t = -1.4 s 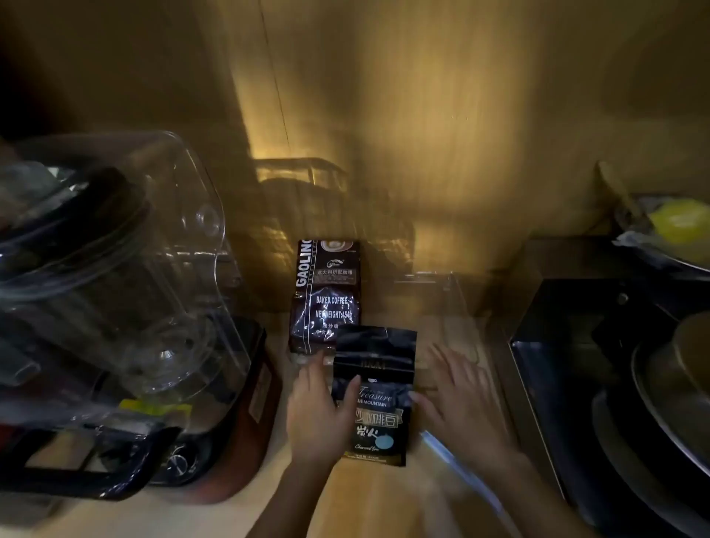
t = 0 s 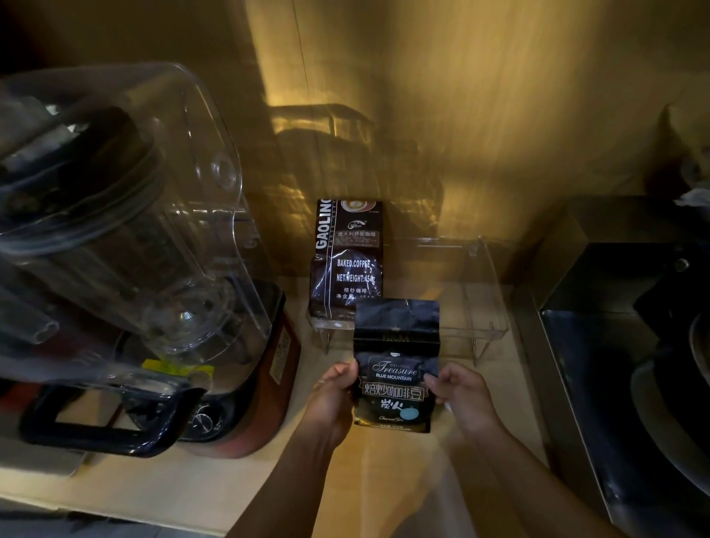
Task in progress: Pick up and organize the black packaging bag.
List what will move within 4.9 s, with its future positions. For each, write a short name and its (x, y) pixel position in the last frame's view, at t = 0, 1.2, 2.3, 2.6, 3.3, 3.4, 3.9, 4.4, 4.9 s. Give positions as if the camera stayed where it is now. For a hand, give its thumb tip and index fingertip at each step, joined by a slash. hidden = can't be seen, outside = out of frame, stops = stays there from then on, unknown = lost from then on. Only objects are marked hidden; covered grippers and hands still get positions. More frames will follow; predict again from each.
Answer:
black coffee bag: (395, 377) (393, 400) (388, 409) (385, 397) (387, 390) (388, 389) (396, 389) (396, 392) (396, 401)
left hand: (360, 365)/(356, 375) (380, 396)/(384, 379) (367, 377)/(372, 371) (371, 357)/(379, 359) (386, 358)/(387, 346) (388, 368)/(387, 349) (386, 365)/(383, 352) (392, 381)/(391, 357) (384, 389)/(386, 371)
right hand: (426, 380)/(442, 388) (401, 399)/(403, 378) (412, 382)/(411, 371) (406, 362)/(407, 353) (405, 351)/(409, 345) (404, 352)/(409, 347) (405, 346)/(407, 341) (403, 352)/(408, 345) (423, 388)/(421, 374)

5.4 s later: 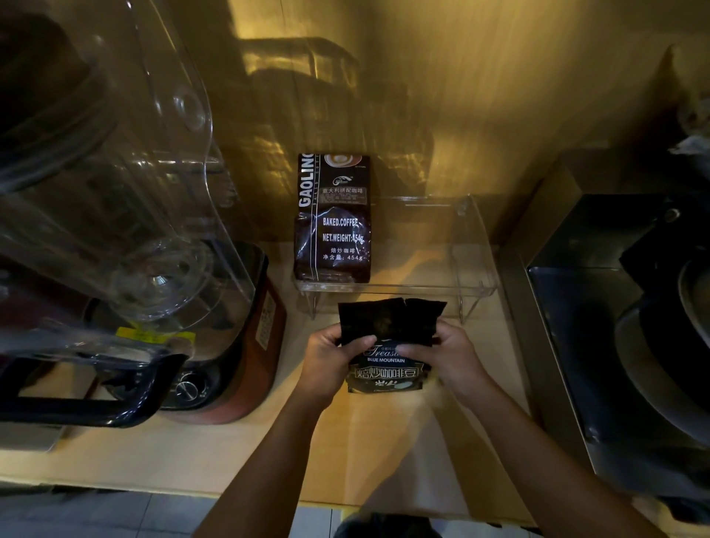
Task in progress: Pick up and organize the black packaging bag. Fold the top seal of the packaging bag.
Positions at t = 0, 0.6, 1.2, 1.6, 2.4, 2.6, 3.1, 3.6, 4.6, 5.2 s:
black coffee bag: (388, 353) (388, 348) (387, 344) (387, 345) (387, 357) (393, 361) (400, 367) (389, 368) (402, 364) (396, 364)
left hand: (372, 340)/(374, 329) (367, 327)/(370, 322) (355, 322)/(334, 315) (353, 328)/(349, 320) (355, 325)/(358, 326) (376, 330)/(378, 326) (402, 326)/(405, 325) (391, 336)/(379, 347) (388, 329)/(391, 332) (369, 330)/(361, 338)
right hand: (397, 349)/(401, 326) (408, 334)/(410, 327) (412, 325)/(429, 308) (420, 327)/(423, 310) (418, 333)/(420, 326) (415, 331)/(418, 328) (407, 335)/(406, 333) (405, 336)/(408, 340) (417, 329)/(415, 332) (422, 326)/(436, 335)

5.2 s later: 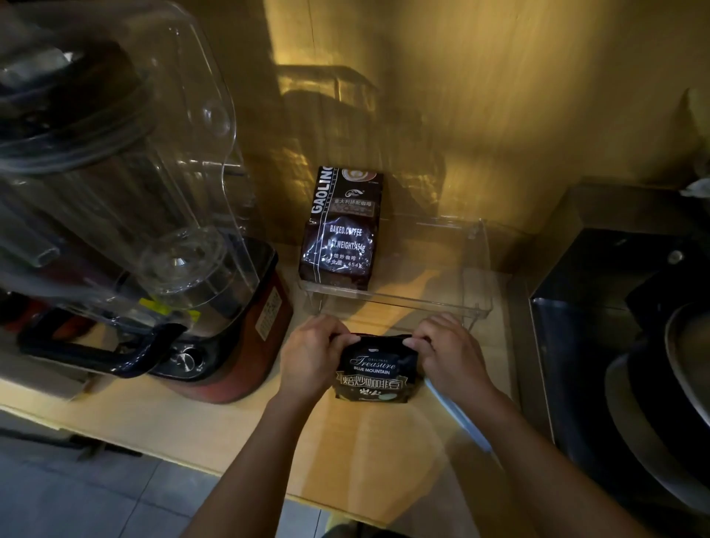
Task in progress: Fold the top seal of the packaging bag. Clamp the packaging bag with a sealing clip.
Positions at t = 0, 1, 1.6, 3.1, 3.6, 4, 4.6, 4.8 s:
light blue sealing clip: (457, 414) (457, 414) (457, 414) (457, 414) (457, 414) (457, 414) (444, 356) (437, 356)
left hand: (355, 333)/(347, 339) (339, 328)/(341, 330) (335, 334)/(338, 336) (336, 330)/(337, 332) (391, 341)/(392, 338) (391, 335)/(390, 338) (370, 342)/(392, 345) (403, 351)/(400, 343)
right hand: (408, 337)/(419, 347) (383, 331)/(380, 332) (388, 340)/(383, 340) (394, 335)/(401, 340) (393, 337)/(397, 335) (435, 385)/(447, 377) (436, 363)/(437, 360) (423, 362)/(427, 353)

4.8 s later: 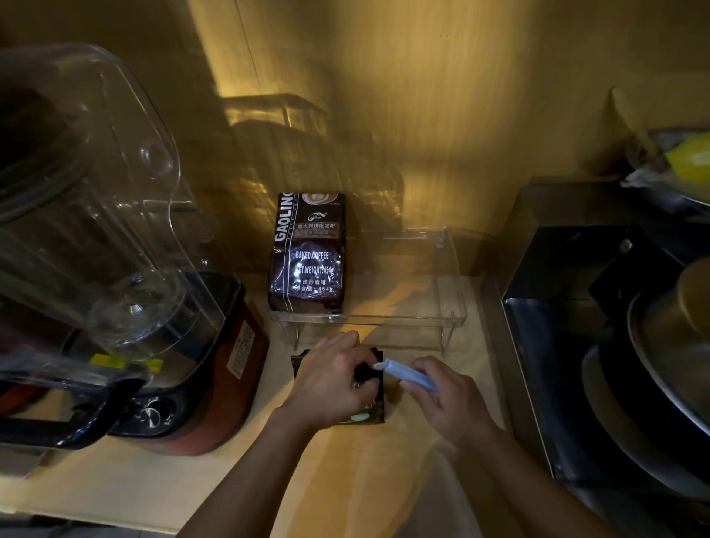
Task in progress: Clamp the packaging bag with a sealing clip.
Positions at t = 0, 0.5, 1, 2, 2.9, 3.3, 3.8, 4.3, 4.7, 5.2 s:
black coffee bag: (364, 394) (361, 397) (355, 397) (350, 392) (346, 390) (348, 387) (347, 389) (356, 389) (360, 389) (351, 388)
light blue sealing clip: (412, 376) (402, 381) (404, 383) (407, 359) (356, 356) (362, 353) (352, 352) (357, 353) (351, 355) (349, 356)
left hand: (381, 373)/(378, 364) (376, 357)/(371, 372) (373, 352)/(372, 372) (343, 349)/(347, 348) (321, 352)/(327, 350) (335, 358)/(338, 341) (324, 362)/(326, 344) (347, 347)/(348, 351) (349, 348)/(353, 351) (350, 352)/(347, 336)
right hand: (404, 381)/(407, 370) (402, 390)/(405, 374) (409, 394)/(419, 388) (413, 372)/(405, 349) (369, 364)/(367, 347) (376, 362)/(373, 350) (381, 358)/(379, 346) (375, 360)/(374, 346) stops

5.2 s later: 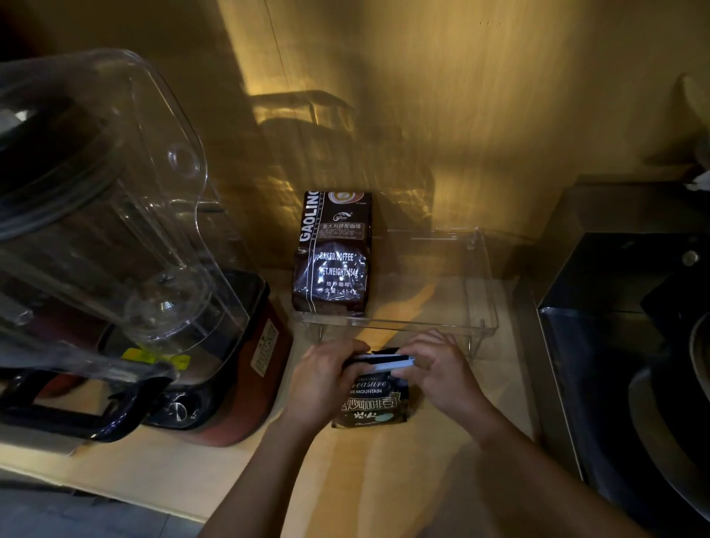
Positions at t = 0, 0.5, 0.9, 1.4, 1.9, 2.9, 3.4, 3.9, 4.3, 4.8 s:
black coffee bag: (373, 395) (385, 394) (382, 396) (391, 392) (388, 395) (387, 395) (376, 398) (370, 397) (371, 396) (377, 395)
light blue sealing clip: (372, 363) (375, 364) (373, 366) (391, 362) (387, 363) (382, 364) (376, 368) (372, 367) (390, 364) (397, 369)
left hand: (373, 358)/(370, 341) (383, 364)/(384, 351) (379, 366)/(379, 361) (384, 354)/(382, 342) (377, 355)/(377, 345) (352, 369)/(348, 357) (350, 367)/(346, 360) (348, 367)/(343, 358) (348, 365)/(347, 360) (351, 363)/(356, 355)
right hand: (393, 368)/(394, 354) (396, 370)/(396, 357) (395, 370)/(394, 361) (417, 369)/(417, 358) (393, 363)/(395, 351) (405, 367)/(407, 358) (378, 379)/(383, 365) (368, 368)/(370, 355) (362, 370)/(356, 362) (369, 379)/(366, 372)

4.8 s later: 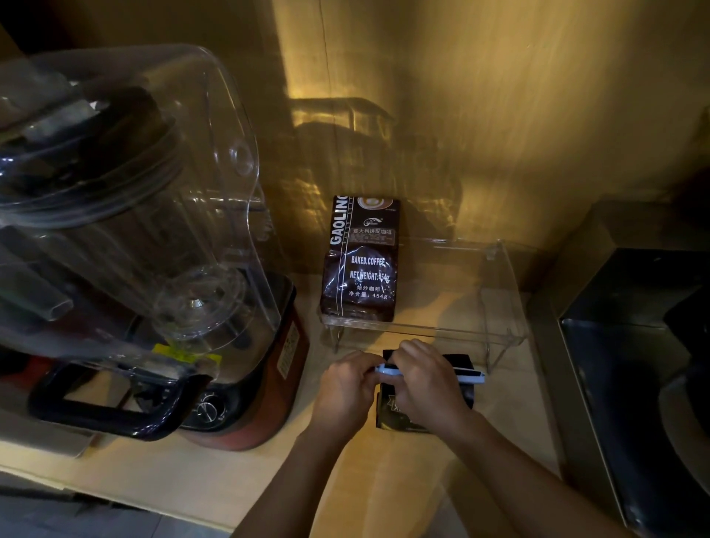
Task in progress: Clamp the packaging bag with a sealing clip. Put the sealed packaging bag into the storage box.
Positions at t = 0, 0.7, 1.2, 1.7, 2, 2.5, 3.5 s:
black coffee bag: (408, 399) (422, 395) (417, 400) (423, 392) (423, 394) (471, 341) (457, 234)
light blue sealing clip: (428, 374) (430, 376) (413, 367) (424, 360) (422, 366) (481, 298) (456, 199)
left hand: (382, 367)/(386, 360) (371, 369)/(375, 371) (391, 386)/(379, 353) (412, 410)/(394, 363) (411, 429)/(402, 374) (443, 371)/(425, 320) (435, 223)/(431, 223)
right hand: (399, 384)/(398, 376) (395, 374)/(395, 371) (398, 372)/(405, 347) (434, 394)/(459, 346) (429, 441)/(439, 377) (466, 392)/(472, 340) (458, 274)/(459, 241)

